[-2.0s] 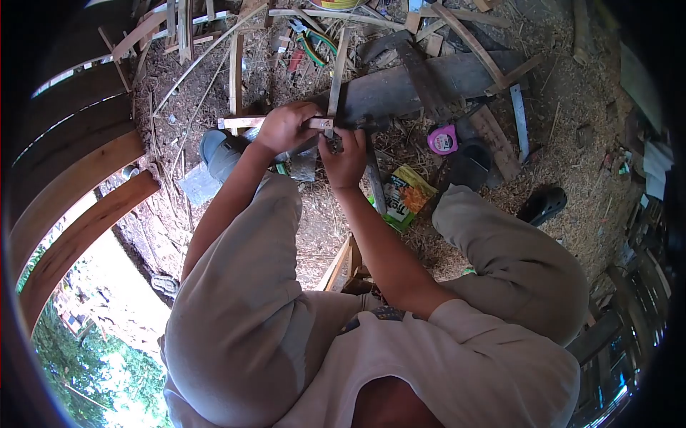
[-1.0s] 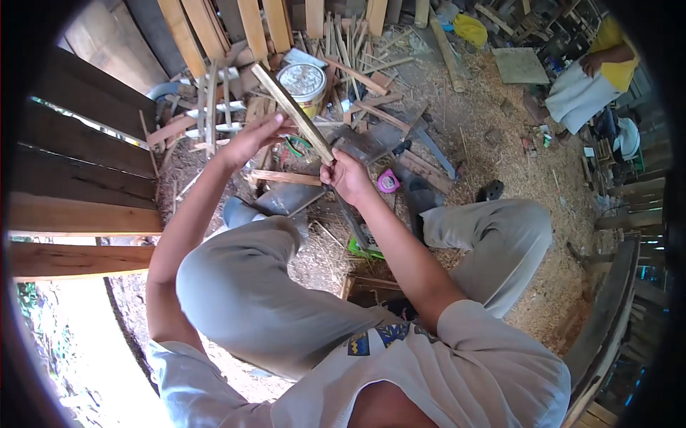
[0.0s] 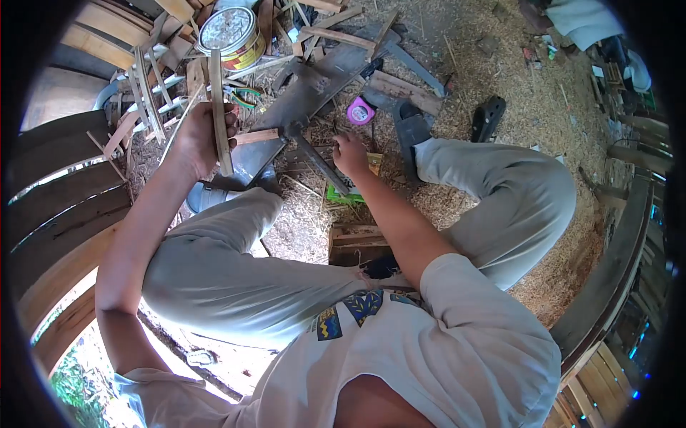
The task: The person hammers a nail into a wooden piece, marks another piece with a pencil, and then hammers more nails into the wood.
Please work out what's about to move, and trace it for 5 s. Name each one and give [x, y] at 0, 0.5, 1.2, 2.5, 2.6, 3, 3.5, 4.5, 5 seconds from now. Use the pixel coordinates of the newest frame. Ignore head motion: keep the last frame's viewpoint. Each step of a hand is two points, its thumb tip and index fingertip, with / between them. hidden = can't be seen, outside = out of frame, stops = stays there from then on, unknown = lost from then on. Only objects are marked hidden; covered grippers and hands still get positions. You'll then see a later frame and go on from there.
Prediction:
pale wooden stick: [219, 112] [225, 116] [168, 94] [89, 191] [88, 190] [95, 170] [107, 146] [97, 149] [97, 149]
black pencil: hidden hidden [322, 64] [256, 19] [261, 28] [229, 92] [216, 69] [259, 50] [258, 50]
left hand: [216, 106]/[232, 109] [218, 113]/[234, 115] [145, 83]/[180, 77] [63, 191]/[85, 166] [61, 191]/[81, 166] [67, 174]/[89, 146] [74, 156]/[91, 115] [63, 158]/[79, 128] [64, 157]/[77, 129]
right hand: [336, 147]/[336, 136] [332, 138]/[331, 133] [308, 65]/[321, 62] outside/[208, 32] [225, 3]/[211, 33] [178, 105]/[182, 111] [159, 126]/[168, 111] [176, 107]/[186, 99] [175, 105]/[188, 95]

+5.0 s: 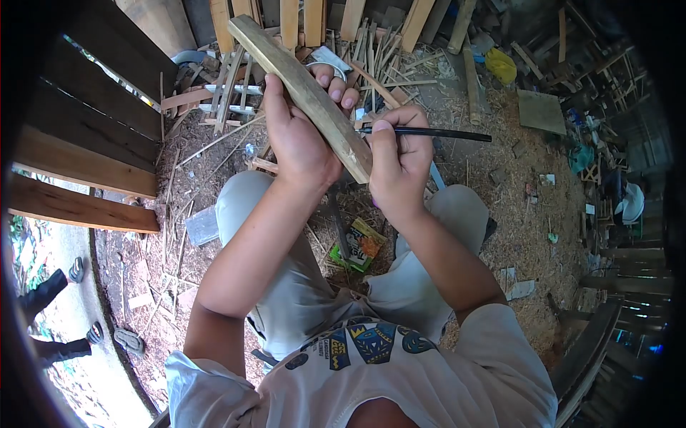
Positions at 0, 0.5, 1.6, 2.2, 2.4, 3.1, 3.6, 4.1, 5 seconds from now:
black pencil: [427, 133] [426, 131] [427, 131] [429, 134] [428, 132] [433, 150] stops
right hand: [373, 123]/[382, 125] [373, 123]/[380, 124] [375, 121]/[384, 123] [375, 123]/[385, 124] [377, 121]/[386, 121] [376, 138]/[385, 133] [367, 142]/[380, 136] stops

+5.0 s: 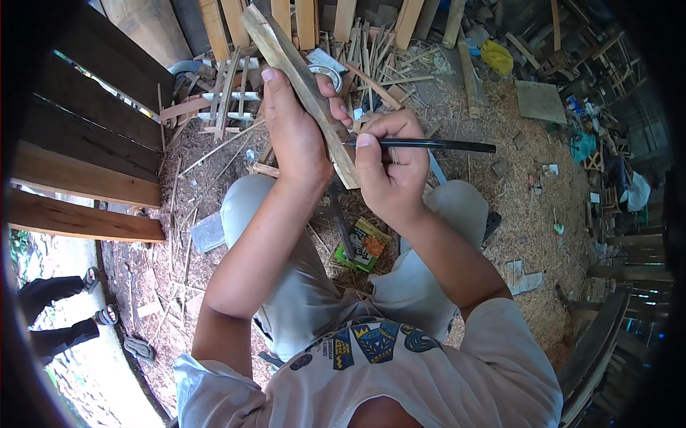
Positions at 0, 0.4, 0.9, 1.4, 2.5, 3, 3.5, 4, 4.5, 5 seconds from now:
pale wooden stick: [304, 95] [302, 94] [292, 96] [304, 127] [348, 161] [329, 195] [343, 186] [313, 170] [307, 171] [307, 168]
L-shaped wooden frame: [268, 170] [268, 170] [268, 170] [268, 170] [268, 170] [268, 170] [281, 131] [266, 136] [261, 153] [263, 155]
black pencil: [420, 143] [422, 141] [379, 150] [390, 177] hidden hidden hidden hidden hidden hidden
left hand: [261, 69]/[318, 83] [262, 71]/[306, 73] [256, 70]/[299, 52] [276, 89]/[315, 91] [300, 187]/[293, 162] [287, 174]/[291, 164] [301, 184]/[298, 170] [292, 180]/[285, 176] [291, 197]/[280, 189] [297, 197]/[286, 191]
right hand: [356, 139]/[368, 135] [358, 136]/[370, 133] [363, 179]/[368, 185] [384, 203]/[401, 212] [359, 187]/[349, 193] [330, 217]/[324, 216] [343, 208]/[339, 205] [310, 191]/[320, 186] [308, 204]/[318, 195] [306, 204]/[316, 197]

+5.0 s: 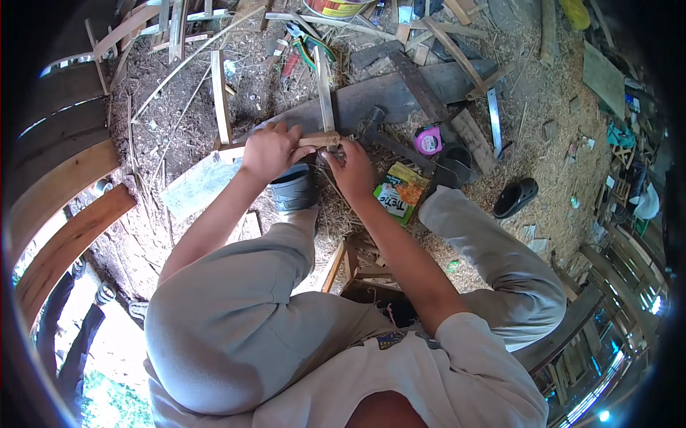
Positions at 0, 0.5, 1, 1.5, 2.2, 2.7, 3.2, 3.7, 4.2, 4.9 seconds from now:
pale wooden stick: [325, 96] [333, 78] [331, 73] stops
L-shaped wooden frame: [255, 148] [255, 134] [256, 126] [261, 121] [262, 116] stops
left hand: [312, 151]/[292, 137] [310, 133]/[293, 121] [309, 129]/[316, 110] stops
right hand: [324, 156]/[337, 141] [326, 136]/[339, 134] [329, 131]/[339, 116] [329, 131]/[341, 114] [331, 128]/[342, 112] [331, 129]/[342, 115] [333, 127]/[342, 112] [331, 126]/[340, 113] [332, 127]/[341, 113] [338, 125]/[342, 112]

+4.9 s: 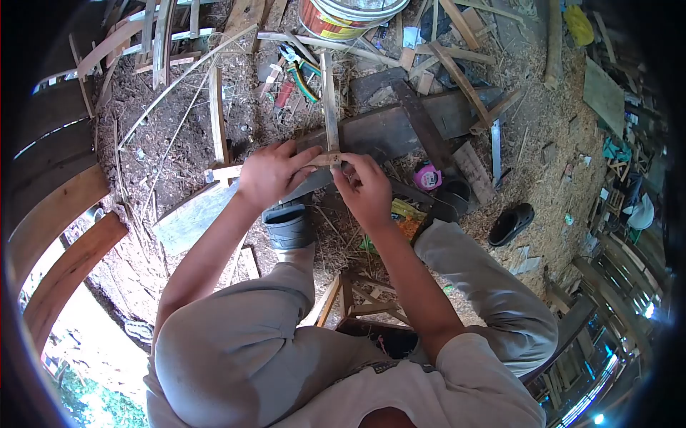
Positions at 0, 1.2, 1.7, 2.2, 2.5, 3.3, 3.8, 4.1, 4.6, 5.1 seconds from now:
left hand: [309, 170]/[317, 151] [307, 170]/[315, 151] [307, 171]/[315, 150] [307, 172]/[315, 149] [307, 171]/[316, 148] [316, 169]/[318, 149] [325, 166]/[327, 146] [332, 167]/[333, 152] [333, 166]/[334, 156] [333, 164]/[332, 159]
right hand: [338, 172]/[341, 158] [347, 162]/[350, 161] [352, 160]/[355, 161] [349, 162]/[351, 158] [345, 164]/[348, 160] [345, 166]/[348, 160] [345, 165]/[349, 159] [345, 164]/[348, 160] [345, 163]/[349, 161] [367, 170]/[376, 156]

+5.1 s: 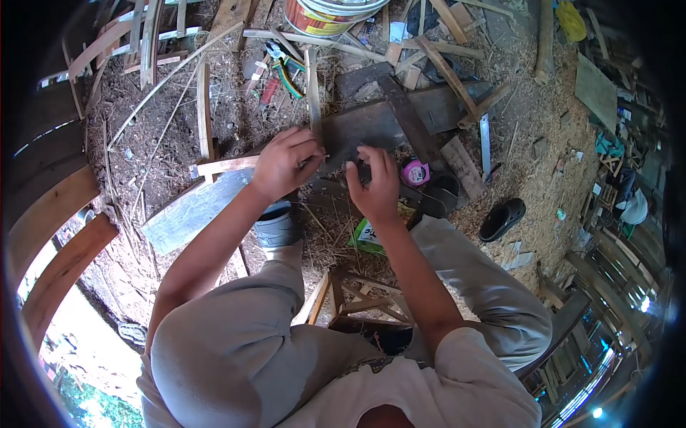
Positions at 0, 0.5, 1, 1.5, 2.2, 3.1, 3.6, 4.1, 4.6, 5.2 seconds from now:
dark metal hammer: [405, 194] [375, 182] [387, 185] [366, 182] [362, 184] [359, 185] [357, 185] [366, 183] [365, 178] [369, 169]
left hand: [317, 159]/[316, 154] [317, 160]/[316, 156] [317, 160]/[313, 156] [318, 160]/[312, 155] [315, 160]/[311, 155] [317, 159]/[310, 153] [316, 159]/[312, 154] [316, 165]/[313, 151] [304, 162]/[311, 142] [307, 162]/[305, 137]
right hand: [352, 165]/[360, 151] [366, 187]/[376, 180] [375, 197]/[373, 194] [359, 191]/[373, 166] [355, 196]/[368, 171] [354, 195]/[366, 170] [352, 196]/[364, 172] [358, 193]/[371, 172] [357, 188]/[369, 166] [361, 178]/[372, 155]

